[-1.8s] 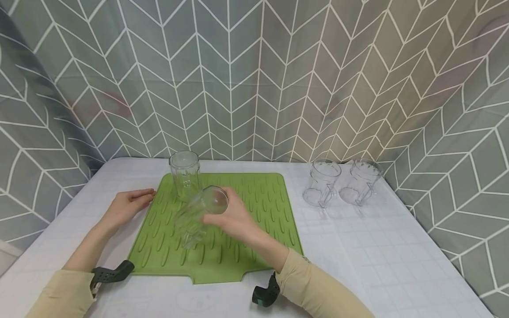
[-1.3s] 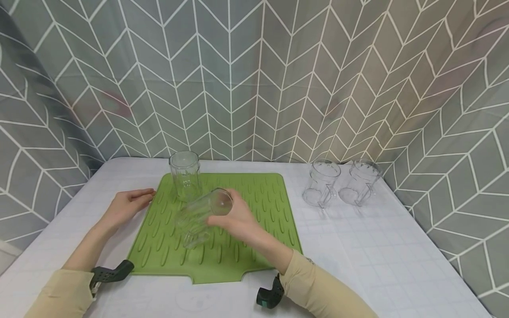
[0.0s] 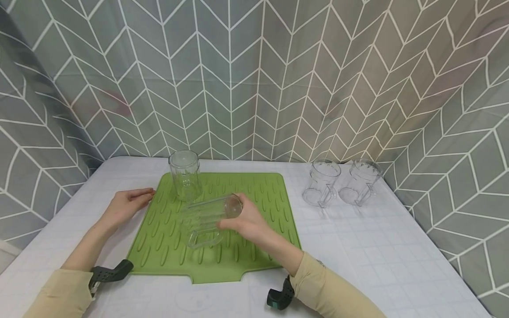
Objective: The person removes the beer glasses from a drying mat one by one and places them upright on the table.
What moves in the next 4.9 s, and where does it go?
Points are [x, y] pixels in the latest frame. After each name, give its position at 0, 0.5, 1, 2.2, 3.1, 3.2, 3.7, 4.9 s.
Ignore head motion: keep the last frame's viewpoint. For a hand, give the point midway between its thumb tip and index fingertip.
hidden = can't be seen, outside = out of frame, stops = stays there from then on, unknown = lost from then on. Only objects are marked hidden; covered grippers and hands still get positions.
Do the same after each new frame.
clear glass beer mug: [211, 216] [214, 216] [215, 216] [217, 218] [217, 218] [217, 218] [218, 215] [223, 204]
right hand: [219, 214] [225, 212] [229, 212] [227, 218] [227, 218] [228, 219] [228, 217] [236, 203]

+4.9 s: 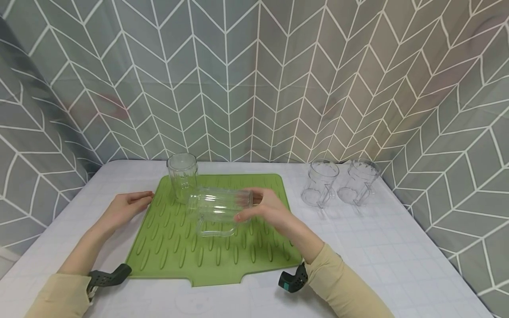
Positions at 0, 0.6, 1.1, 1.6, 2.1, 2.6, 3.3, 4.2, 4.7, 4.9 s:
clear glass beer mug: [221, 206] [222, 203] [223, 201] [224, 199] [226, 197] [227, 196] [227, 196] [224, 198] stops
left hand: [146, 196] [147, 195] [145, 190] [146, 186] [154, 185] [162, 184] [179, 191] [190, 200] [191, 205] [191, 206]
right hand: [235, 204] [237, 201] [238, 199] [240, 197] [241, 196] [243, 195] [243, 194] [241, 197] stops

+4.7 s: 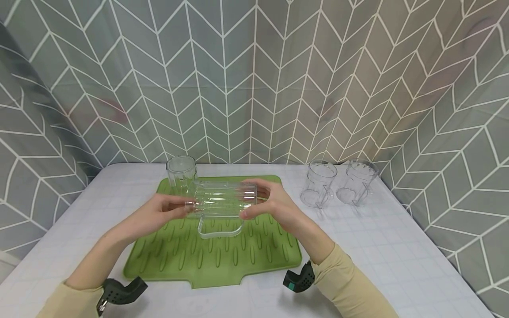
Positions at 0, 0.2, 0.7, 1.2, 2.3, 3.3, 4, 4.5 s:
clear glass beer mug: [222, 200] [222, 200] [222, 199] [222, 199] [221, 200] [220, 207] [219, 211] [219, 214]
right hand: [238, 199] [238, 199] [239, 199] [238, 198] [234, 203] [226, 214] [223, 214] [222, 215]

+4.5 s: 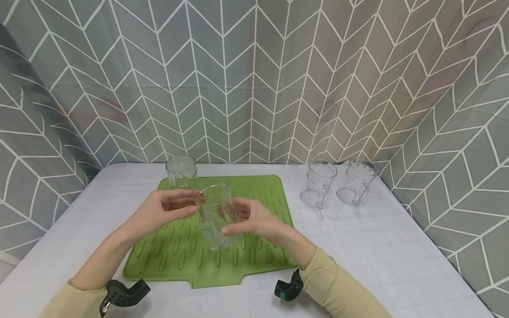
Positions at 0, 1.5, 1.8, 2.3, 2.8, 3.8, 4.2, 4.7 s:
left hand: [196, 203] [201, 207] [202, 208] [202, 208] [198, 204] [171, 187] [159, 183] [149, 182]

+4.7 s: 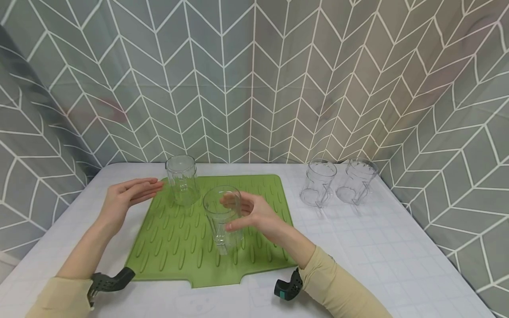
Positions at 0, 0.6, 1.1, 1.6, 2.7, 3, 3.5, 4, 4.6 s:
clear glass beer mug: [224, 217] [226, 217] [227, 217] [227, 217] [245, 216] [251, 216] [262, 215] [275, 213] [291, 212]
left hand: [149, 181] [138, 187] [141, 194] stops
right hand: [221, 214] [223, 213] [224, 212] [224, 213] [244, 212] [251, 212] [263, 210] [277, 208] [294, 207]

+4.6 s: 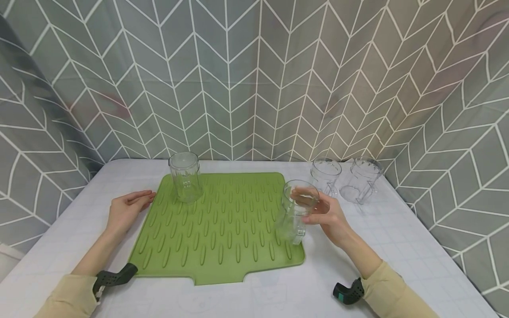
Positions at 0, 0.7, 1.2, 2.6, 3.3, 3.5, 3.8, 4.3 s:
clear glass beer mug: [295, 211] [316, 212] [333, 215] [369, 211] [375, 213] [377, 213] [380, 215] [382, 214]
right hand: [298, 206] [320, 208] [340, 212] [379, 206] [384, 208] [387, 209] [391, 210] [394, 210]

